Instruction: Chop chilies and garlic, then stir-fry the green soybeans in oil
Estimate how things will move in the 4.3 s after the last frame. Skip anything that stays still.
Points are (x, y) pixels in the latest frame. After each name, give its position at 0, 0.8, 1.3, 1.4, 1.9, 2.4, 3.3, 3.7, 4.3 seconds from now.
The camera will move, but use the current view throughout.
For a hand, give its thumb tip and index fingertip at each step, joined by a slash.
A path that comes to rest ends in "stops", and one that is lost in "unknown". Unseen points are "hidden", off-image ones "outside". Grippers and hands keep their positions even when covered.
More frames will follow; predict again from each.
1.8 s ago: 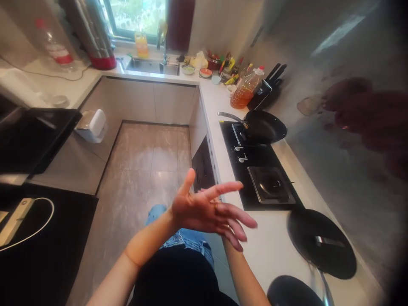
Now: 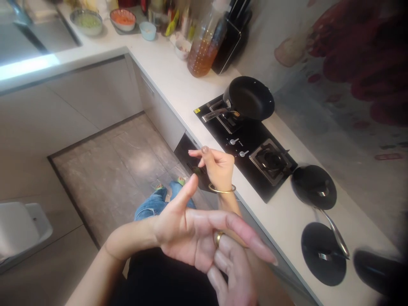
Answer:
black frying pan with steel handle: (250, 99) (250, 99) (250, 99) (250, 99) (249, 100) (248, 103) (246, 106) (252, 111) (252, 111)
silver stove knob: (233, 142) (233, 142) (233, 142) (233, 142) (236, 139) (235, 141) (235, 143) (239, 132) hidden
left hand: (198, 176)/(270, 247) (178, 172)/(176, 168) unknown
right hand: (200, 150)/(190, 152) (195, 163)/(191, 166) (234, 146)/(230, 151) (239, 138)/(235, 144) (236, 142)/(232, 144) (235, 140)/(234, 145) (234, 140)/(235, 145) (243, 129)/(245, 136) (88, 88)/(87, 87)

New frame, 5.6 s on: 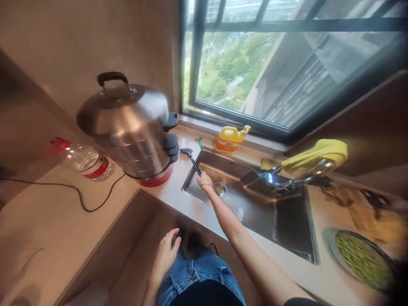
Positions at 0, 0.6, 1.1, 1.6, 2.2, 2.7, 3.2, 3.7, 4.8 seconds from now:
black spatula with red band: (194, 164) (274, 218) outside hidden hidden hidden outside hidden hidden
left hand: (178, 237)/(180, 230) (236, 224)/(240, 223) (319, 260)/(314, 261) outside outside outside outside unknown
right hand: (202, 175)/(205, 179) (273, 255)/(278, 264) outside outside outside unknown

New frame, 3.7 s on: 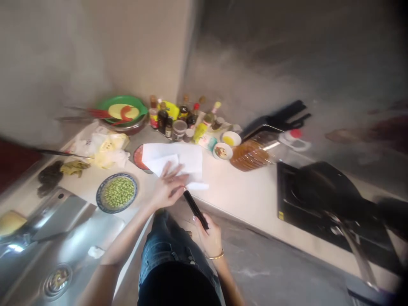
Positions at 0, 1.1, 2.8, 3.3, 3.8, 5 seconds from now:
black spatula with red band: (190, 200) (369, 267) outside outside outside outside
white paper towel: (175, 162) outside outside outside outside outside
left hand: (184, 188)/(186, 189) outside outside outside outside outside
right hand: (196, 217)/(194, 219) outside outside outside outside outside

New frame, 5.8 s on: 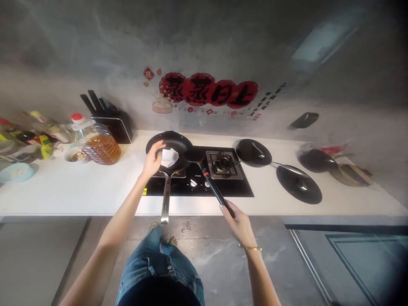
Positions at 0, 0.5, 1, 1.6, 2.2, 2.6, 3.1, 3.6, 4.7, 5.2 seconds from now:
black spatula with red band: (207, 175) (171, 152) (179, 164) (194, 153) (168, 159) (187, 144) (188, 160) (180, 145) (184, 163) (175, 162)
white paper towel: (170, 157) (158, 145) (167, 161) (178, 155) (152, 159) (176, 145) (176, 163) (168, 143) (168, 163) (152, 154)
left hand: (162, 155)/(164, 145) (170, 197)/(170, 197) (171, 196)/(173, 199) (170, 195)/(172, 198) (171, 196)/(173, 199) (170, 196)/(172, 199) (170, 196)/(172, 198) (171, 196)/(173, 198) (170, 195)/(171, 197) (145, 176)/(135, 172)
right hand: (221, 206)/(220, 200) (185, 161)/(184, 157) (195, 160)/(194, 162) (199, 152)/(203, 156) (186, 158)/(188, 162) (199, 146)/(196, 144) (202, 156)/(203, 159) (190, 152)/(192, 147) (202, 161)/(200, 163) (197, 168)/(205, 176)

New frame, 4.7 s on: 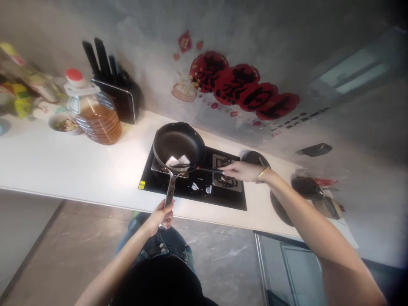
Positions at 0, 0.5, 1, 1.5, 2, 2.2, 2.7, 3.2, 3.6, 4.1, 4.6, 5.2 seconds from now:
black spatula with red band: (198, 168) (187, 165) (169, 175) (210, 185) (218, 207) (206, 206) (210, 206) (216, 198) (221, 191) (222, 194) (198, 167) (182, 154)
white paper towel: (178, 162) (161, 147) (85, 152) (88, 159) (88, 159) (88, 159) (88, 159) (88, 156) (92, 147) (143, 136) (173, 152) (167, 146)
left hand: (176, 203)/(174, 202) (153, 177)/(141, 168) (85, 166)/(69, 156) (148, 194)/(145, 187) (175, 203)/(171, 204) (180, 205)/(172, 207) (178, 205)/(174, 205) (99, 168)/(97, 161) (108, 144)/(107, 135) (148, 136)/(148, 131) (160, 139)/(161, 132) (176, 195)/(175, 202)
right hand: (222, 175)/(217, 173) (213, 179)/(218, 190) (194, 195)/(188, 203) (201, 215)/(199, 209) (204, 236)/(200, 234) (197, 236)/(191, 236) (203, 235)/(196, 237) unknown

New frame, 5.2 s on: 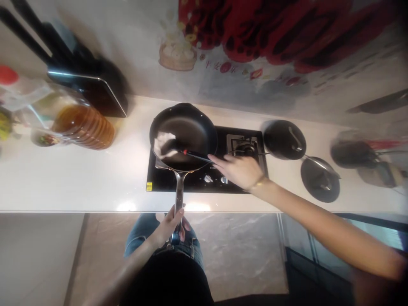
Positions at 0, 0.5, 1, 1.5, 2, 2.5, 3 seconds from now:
black spatula with red band: (186, 152) (222, 155) (183, 149) (205, 136) (208, 166) (169, 179) (104, 203)
white paper towel: (164, 144) (199, 153) (162, 141) (189, 128) (170, 158) (117, 166) (65, 170)
left hand: (184, 207)/(186, 207) (184, 206)/(186, 206) (184, 206)/(186, 207) (185, 207)/(186, 207) (184, 207)/(183, 204) (125, 175)/(110, 163) (57, 179)/(49, 172)
right hand: (217, 164)/(211, 154) (253, 162)/(247, 157) (212, 162)/(206, 153) (223, 155)/(222, 145) (240, 166)/(233, 166) (205, 201)/(197, 197) (107, 250)/(113, 243)

